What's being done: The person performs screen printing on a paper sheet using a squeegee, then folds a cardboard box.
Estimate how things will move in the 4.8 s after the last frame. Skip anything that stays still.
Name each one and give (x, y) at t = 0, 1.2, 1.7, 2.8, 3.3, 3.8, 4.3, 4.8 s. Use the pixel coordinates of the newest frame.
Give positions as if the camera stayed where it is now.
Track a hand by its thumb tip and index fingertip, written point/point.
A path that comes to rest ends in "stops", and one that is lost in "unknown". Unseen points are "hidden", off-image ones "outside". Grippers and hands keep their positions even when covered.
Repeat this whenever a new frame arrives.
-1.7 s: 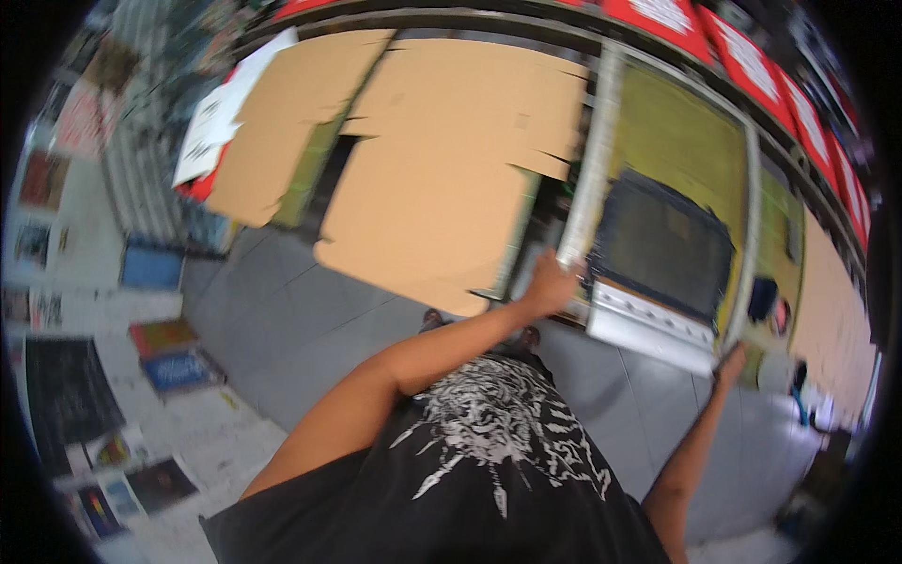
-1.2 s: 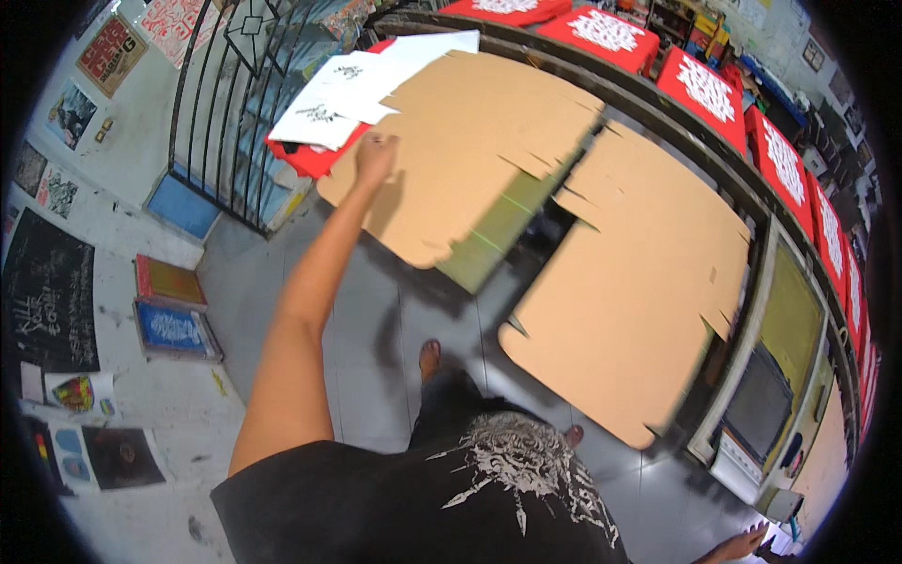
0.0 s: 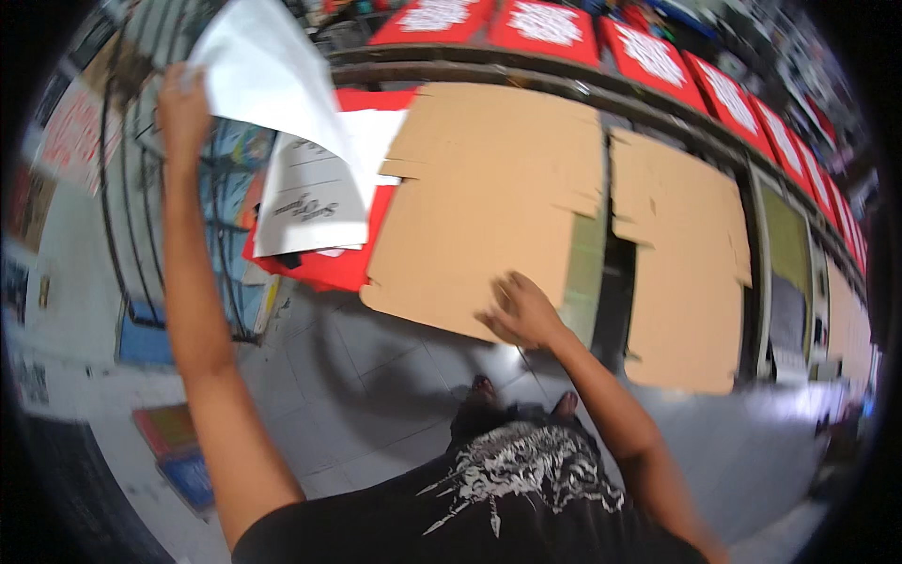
white paper sheet: (271, 78) (689, 242) (666, 277) (669, 281) (677, 284) (695, 284) stops
left hand: (195, 67)/(182, 62) (658, 297)/(654, 298) (621, 337)/(613, 329) (619, 344)/(612, 323) (648, 340)/(639, 318) (749, 315)/(732, 311) (744, 310)/(738, 315) (753, 310)/(747, 319)
right hand: (486, 312)/(497, 279) (748, 324)/(750, 315) (712, 363)/(721, 353) (716, 369)/(721, 362) (752, 388)/(755, 385) (816, 344)/(808, 344) (808, 337)/(799, 339) (817, 352)/(806, 351)

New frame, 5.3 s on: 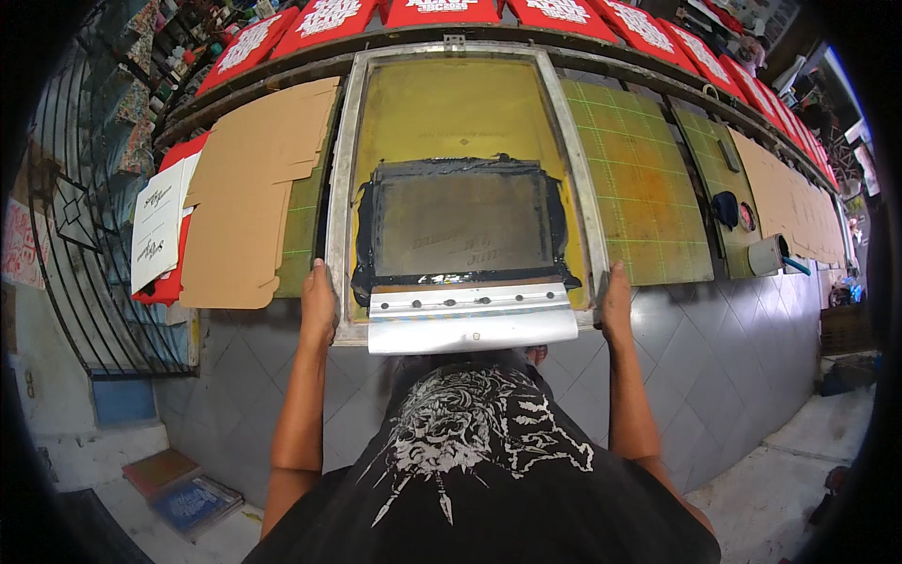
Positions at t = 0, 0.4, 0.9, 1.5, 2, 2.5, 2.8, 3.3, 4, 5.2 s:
screen printing frame with yellow mesh: (459, 186) (433, 197) (434, 190) (435, 190) (434, 198) stops
aluminium squeegee: (472, 320) (472, 320) (472, 320) (472, 320) (472, 320) (449, 306) (446, 259) (446, 245) (447, 263) (447, 255)
left hand: (318, 260)/(341, 272) (312, 258)/(332, 267) (321, 246)/(336, 262) (327, 251)/(338, 263) (320, 278)/(310, 267) (341, 289)/(332, 270) (339, 291)/(329, 270) (362, 257)/(363, 230) (364, 272)/(358, 252) (363, 268)/(362, 247)
right hand: (617, 264)/(603, 265) (587, 259)/(576, 266) (588, 245)/(577, 253) (586, 246)/(572, 256) (561, 275)/(581, 248) (522, 319)/(509, 291) (516, 260)/(512, 239) (511, 247)/(513, 221) (511, 265)/(515, 242) (500, 265)/(518, 228)

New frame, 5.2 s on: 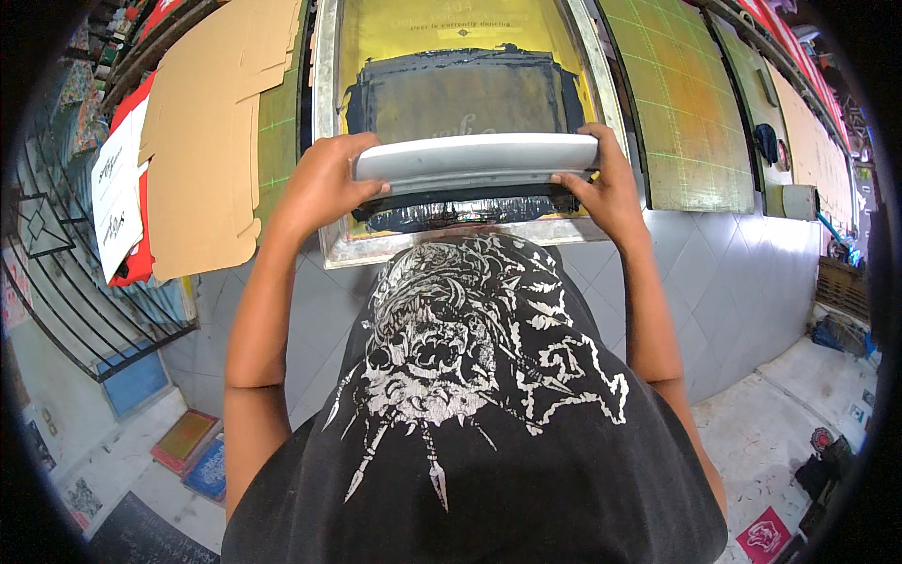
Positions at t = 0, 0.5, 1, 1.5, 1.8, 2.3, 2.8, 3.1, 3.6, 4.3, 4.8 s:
aluminium squeegee: (475, 159) (473, 155) (474, 173) (472, 161) (466, 81) (477, 120) (468, 63) (472, 91) (484, 218) (480, 218) (711, 186)
left hand: (377, 189)/(372, 160) (382, 184)/(374, 154) (382, 198)/(372, 171) (380, 188)/(373, 158) (381, 98)/(374, 69) (372, 136)/(383, 107) (372, 73)/(380, 56) (369, 108)/(383, 79) (381, 239)/(392, 205) (420, 267)/(396, 217) (319, 196)/(327, 204)
right hand: (559, 177)/(582, 134) (554, 175)/(578, 128) (555, 191)/(580, 144) (552, 179)/(575, 131) (542, 93)/(560, 53) (566, 128)/(562, 99) (557, 72)/(549, 46) (560, 99)/(551, 71) (571, 223)/(569, 194) (554, 251)/(567, 209) (633, 171)/(615, 189)

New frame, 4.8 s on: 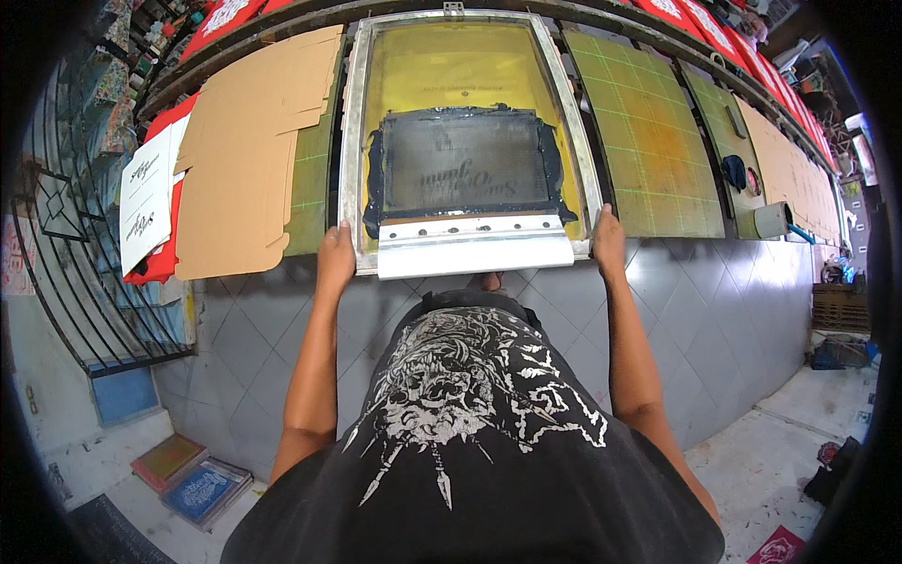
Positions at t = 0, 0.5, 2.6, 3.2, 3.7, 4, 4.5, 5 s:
screen printing frame with yellow mesh: (461, 138) (507, 121) (630, 136) (663, 130) stops
white paper sheet: hidden hidden (492, 156) (479, 160) (460, 157) (430, 151) (432, 247) (538, 332)
left hand: (342, 221)/(346, 232) (370, 232)/(377, 238) (539, 228)/(514, 217) (407, 181)/(380, 172) (396, 171)/(403, 158) (380, 200)/(384, 179) (400, 321)/(395, 293) (411, 377)/(422, 359)
right hand: (606, 205)/(594, 224) (659, 219)/(648, 233) (728, 224)/(723, 222) (630, 296)/(633, 286) (549, 298)/(547, 293) (541, 255)/(515, 246) (564, 320)/(556, 300) (617, 416)/(620, 400)

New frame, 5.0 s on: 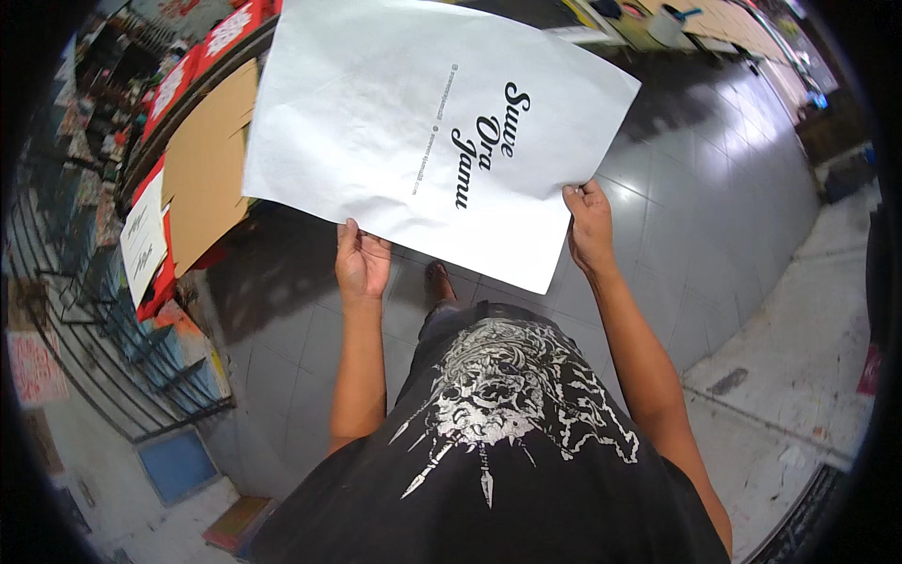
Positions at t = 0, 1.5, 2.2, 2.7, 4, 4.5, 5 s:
screen printing frame with yellow mesh: (564, 14) (564, 14) (564, 14) (564, 14) (564, 14) (640, 38) (643, 31)
white paper sheet: (430, 134) (293, 132) (247, 168) (241, 179) stops
left hand: (348, 223)/(353, 205) (378, 374)/(388, 358) (414, 423)/(421, 421) (463, 304)/(457, 308) (675, 100)/(660, 93) (667, 59)/(657, 68) (657, 55)/(653, 65)
right hand: (565, 187)/(558, 173) (386, 200)/(377, 197) (274, 247)/(273, 253) (604, 200)/(594, 203) (748, 105)/(744, 105) (723, 58)/(718, 65) (739, 66)/(729, 72)

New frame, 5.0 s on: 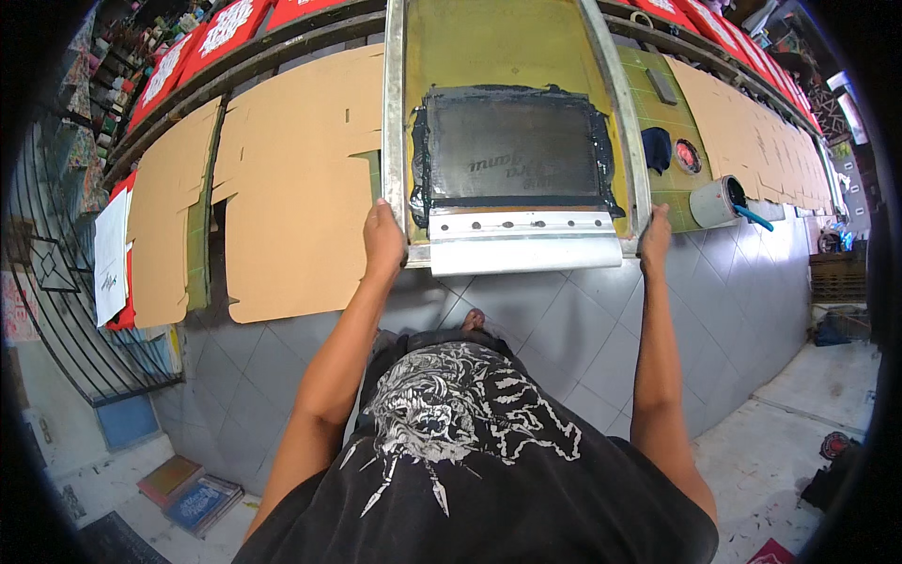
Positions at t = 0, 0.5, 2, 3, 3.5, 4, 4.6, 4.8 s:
screen printing frame with yellow mesh: (510, 116) (321, 180) (289, 187) (290, 199) (290, 198) (284, 197) (249, 207) (249, 207)
aluminium squeegee: (524, 244) (524, 244) (524, 244) (524, 244) (326, 299) (315, 261) (315, 249) (294, 248)
left hand: (377, 202)/(393, 209) (214, 294)/(235, 290) (210, 270)/(230, 278) (216, 297)/(233, 289) (219, 296)/(233, 287) (222, 295)/(235, 287) (212, 305)/(196, 285) (218, 274)/(206, 242)
right hand: (662, 206)/(646, 207) (507, 254)/(492, 251) (435, 229)/(440, 237) (430, 256)/(435, 242) (351, 328)/(333, 295) (322, 269)/(315, 245) (326, 244)/(319, 215) (328, 242)/(323, 212)

